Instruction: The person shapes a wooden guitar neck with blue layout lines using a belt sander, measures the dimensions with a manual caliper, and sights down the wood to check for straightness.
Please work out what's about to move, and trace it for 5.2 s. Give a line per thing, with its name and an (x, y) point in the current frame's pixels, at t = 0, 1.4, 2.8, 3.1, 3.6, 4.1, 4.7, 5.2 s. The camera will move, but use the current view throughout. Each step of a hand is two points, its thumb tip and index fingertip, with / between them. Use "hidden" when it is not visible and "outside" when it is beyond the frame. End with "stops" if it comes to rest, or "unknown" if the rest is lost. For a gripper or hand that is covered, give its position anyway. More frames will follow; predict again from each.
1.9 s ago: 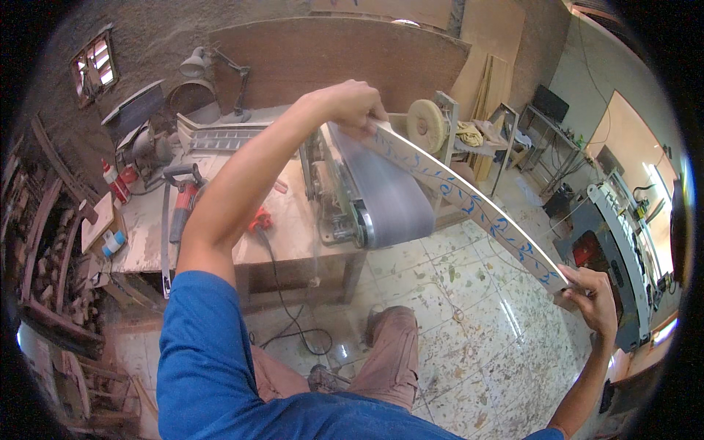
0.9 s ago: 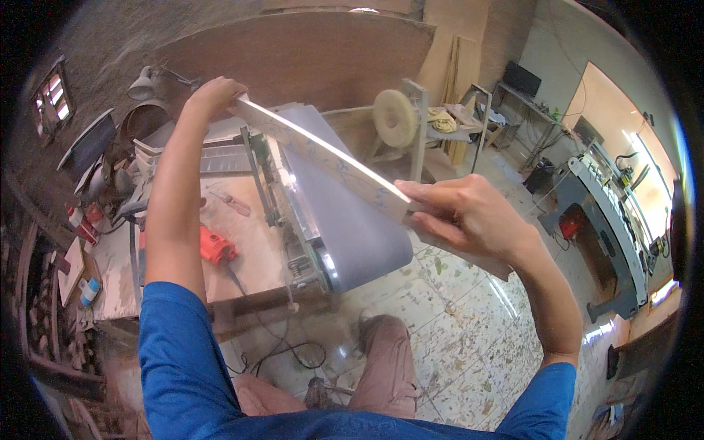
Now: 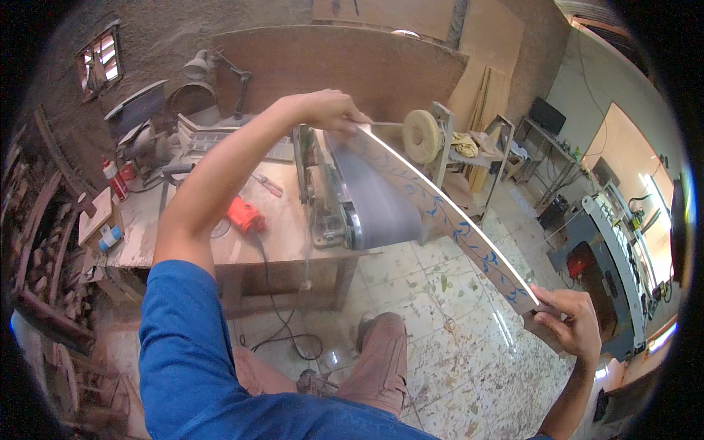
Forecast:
wooden guitar neck with blue vine pattern: (451, 220) (368, 166) (433, 231) (309, 279) (304, 308) (385, 345) (400, 347) (368, 317)
left hand: (350, 133)/(370, 124) (278, 100)/(294, 92) (262, 96)/(263, 84) (216, 233)/(234, 196) (257, 306)/(246, 275) (398, 356)/(399, 346) (414, 360)/(418, 343) (360, 323)/(348, 309)
right hand: (535, 321)/(535, 287) (429, 206)/(419, 180) (521, 378)/(528, 353) (424, 373)/(401, 367) (394, 353)/(391, 341) (398, 328)/(404, 318) (390, 325)/(397, 319) (406, 328)/(412, 317)

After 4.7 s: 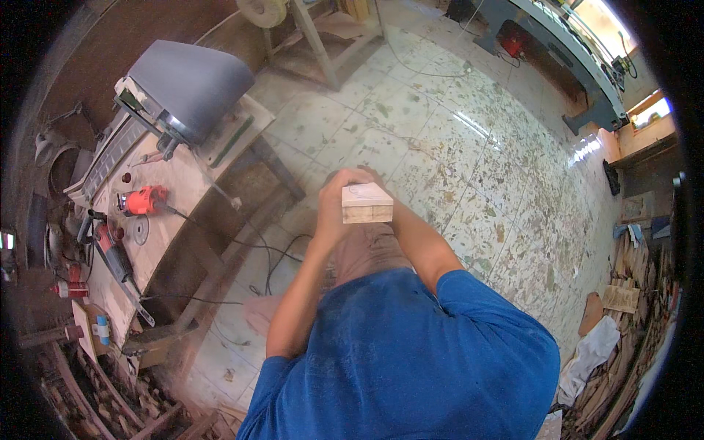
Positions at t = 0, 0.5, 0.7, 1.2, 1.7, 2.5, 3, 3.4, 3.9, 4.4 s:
wooden guitar neck with blue vine pattern: (366, 194) (302, 189) (280, 205) (209, 240) (110, 231) (89, 218) (89, 211) (172, 113) (255, 77) (223, 64)
left hand: (374, 199)/(363, 181) (280, 204)/(260, 200) (209, 233)/(200, 207) (133, 252)/(139, 215) (76, 218)/(85, 194) (66, 208)/(72, 185) (64, 208)/(68, 185) (66, 130)/(84, 107) (153, 47)/(154, 40) (145, 40)/(142, 45)
right hand: (351, 179)/(353, 170) (357, 173)/(355, 159) (360, 194)/(347, 175) (313, 270)/(283, 233) (107, 304)/(94, 281) (65, 326)/(63, 304) (74, 319)/(64, 262) (343, 202)/(306, 139) (426, 173)/(395, 110) (300, 101)/(261, 57)

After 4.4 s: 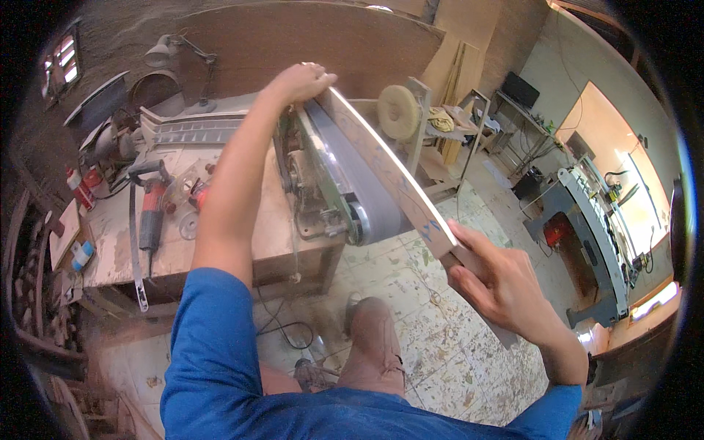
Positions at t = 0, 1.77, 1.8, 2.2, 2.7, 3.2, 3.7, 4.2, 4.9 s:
wooden guitar neck with blue vine pattern: (396, 179) (372, 153) (371, 151) (395, 180) (434, 227) (378, 155) (388, 164) (426, 220) (266, 300)
left hand: (331, 76)/(320, 76) (322, 75)/(312, 66) (321, 75)/(311, 67) (333, 73)/(312, 82) (375, 110)/(340, 107) (329, 76)/(311, 69) (337, 77)/(318, 81) (359, 91)/(331, 95) (162, 263)/(185, 214)
right hand: (460, 277)/(456, 226) (428, 215)/(421, 176) (427, 214)/(420, 175) (470, 290)/(464, 238) (502, 357)/(506, 307) (437, 222)/(428, 182) (457, 258)/(452, 213) (499, 345)/(502, 300) (405, 367)/(384, 357)

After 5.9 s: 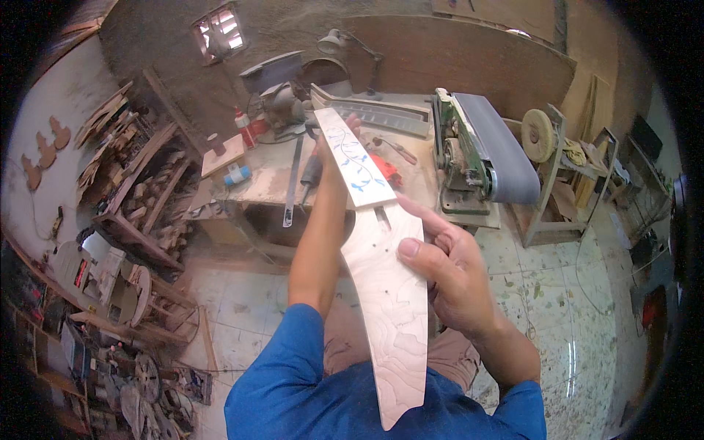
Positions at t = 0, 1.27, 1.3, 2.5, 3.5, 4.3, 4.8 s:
wooden guitar neck with blue vine pattern: (359, 170) (373, 137) (373, 137) (378, 128) (376, 128) (407, 90) (495, 122)
left hand: (320, 123)/(342, 116) (328, 108)/(351, 102) (329, 108)/(352, 103) (335, 98)/(360, 93) (341, 99)/(366, 96) (410, 90)/(413, 97) (476, 112)/(484, 104)
right hand: (402, 246)/(392, 202) (431, 200)/(399, 163) (432, 198)/(400, 161) (436, 203)/(405, 160) (421, 206)/(404, 155) (453, 216)/(469, 160) (539, 175)/(549, 171)

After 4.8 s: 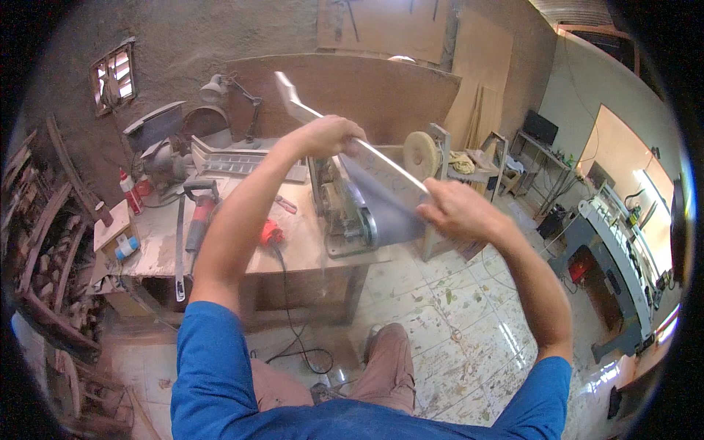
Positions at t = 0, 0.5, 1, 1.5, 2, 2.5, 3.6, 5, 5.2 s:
wooden guitar neck with blue vine pattern: (372, 163) (374, 163) (369, 161) (364, 155) (329, 148) (316, 147) (394, 171) (353, 154) (366, 161)
left hand: (351, 154)/(360, 144) (353, 147)/(365, 141) (351, 144)/(368, 142) (337, 143)/(348, 138) (300, 135)/(312, 131) (289, 139)/(299, 133) (369, 168)/(375, 161) (316, 139)/(320, 134) (330, 149)/(336, 142)
right hand: (423, 209)/(434, 201) (397, 185)/(409, 185) (402, 186)/(417, 187) (403, 178)/(415, 172) (366, 167)/(374, 165) (350, 170)/(357, 164) (481, 207)/(483, 198) (407, 182)/(417, 180) (430, 193)/(440, 192)

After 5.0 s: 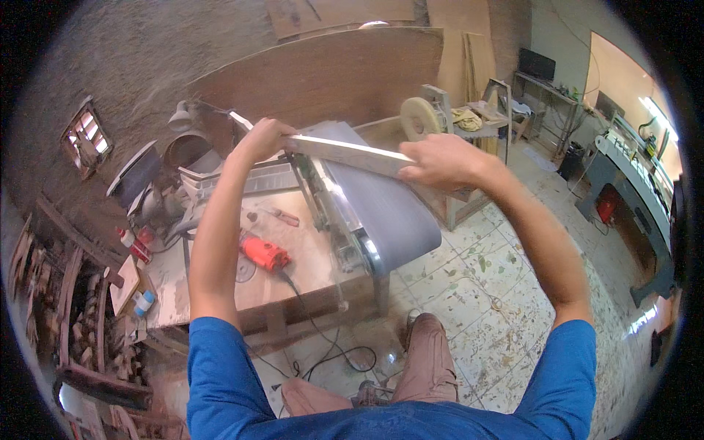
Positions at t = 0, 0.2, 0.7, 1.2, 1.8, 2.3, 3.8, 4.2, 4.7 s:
wooden guitar neck with blue vine pattern: (336, 152) (352, 157) (385, 164) (336, 153) (342, 140) (360, 156) (233, 279) (228, 269) (230, 277)
left hand: (293, 144)/(296, 136) (310, 151)/(315, 141) (356, 166)/(360, 153) (296, 143)/(299, 136) (327, 128)/(332, 120) (341, 137)/(350, 124) (193, 262)/(229, 259) (199, 263)/(223, 253) (201, 264)/(234, 251)
right hand: (405, 174)/(417, 166) (436, 182)/(448, 175) (493, 183)/(501, 174) (405, 175)/(417, 168) (371, 165)/(381, 159) (401, 183)/(418, 179) (332, 334)/(319, 370) (325, 342)/(313, 377) (321, 353)/(312, 366)

